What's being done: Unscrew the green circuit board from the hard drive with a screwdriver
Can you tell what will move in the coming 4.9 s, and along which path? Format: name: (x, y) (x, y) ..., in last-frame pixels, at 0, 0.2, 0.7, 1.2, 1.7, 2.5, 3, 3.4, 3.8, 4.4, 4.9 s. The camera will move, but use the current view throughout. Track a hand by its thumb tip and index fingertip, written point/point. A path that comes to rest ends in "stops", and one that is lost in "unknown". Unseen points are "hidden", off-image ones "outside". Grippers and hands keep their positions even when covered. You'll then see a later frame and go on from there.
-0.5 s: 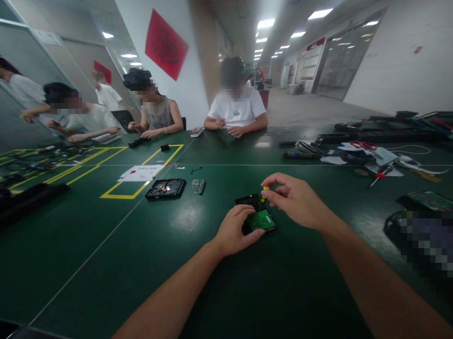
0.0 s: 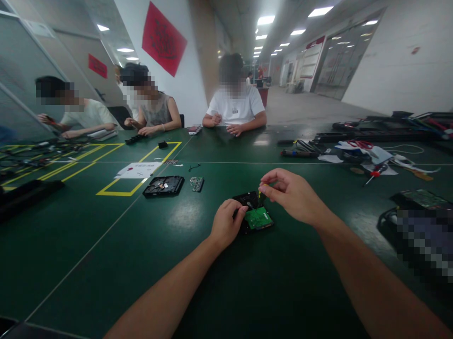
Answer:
left hand: (245, 207)/(245, 213) (243, 207)/(243, 208) (245, 208)/(246, 209) (242, 207)/(246, 205) (260, 228)/(254, 205) (262, 234)/(255, 211) stops

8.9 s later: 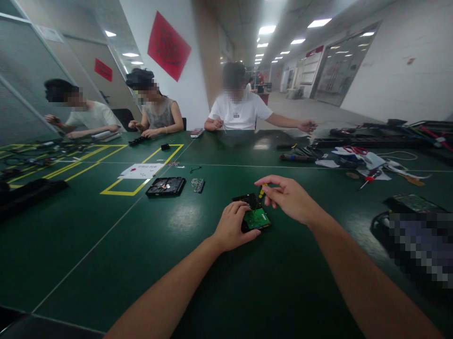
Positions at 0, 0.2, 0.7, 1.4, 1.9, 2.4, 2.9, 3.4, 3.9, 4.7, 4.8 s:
right hand: (263, 188)/(255, 185) (260, 185)/(256, 181) (258, 188)/(263, 185) (259, 184)/(263, 181) (263, 185)/(260, 182) (257, 185)/(259, 183) (257, 186)/(258, 181) (258, 190)/(258, 180) (258, 192)/(256, 181) (256, 194)/(256, 184) (259, 192)/(259, 181)

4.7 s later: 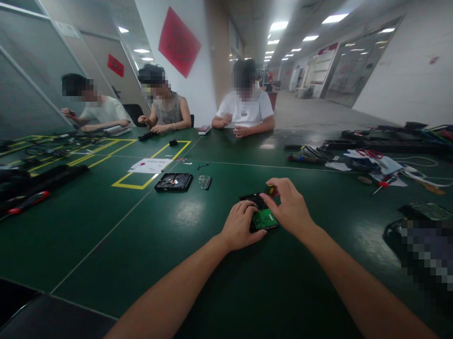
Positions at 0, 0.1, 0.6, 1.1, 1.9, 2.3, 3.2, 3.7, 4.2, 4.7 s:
right hand: (266, 194)/(267, 184) (269, 193)/(270, 182) (269, 191)/(273, 183) (271, 190)/(274, 183) (273, 194)/(272, 184) (271, 190)/(274, 185) (274, 188)/(274, 182) (280, 184)/(277, 181) (273, 188)/(273, 185) (273, 187)/(274, 182)

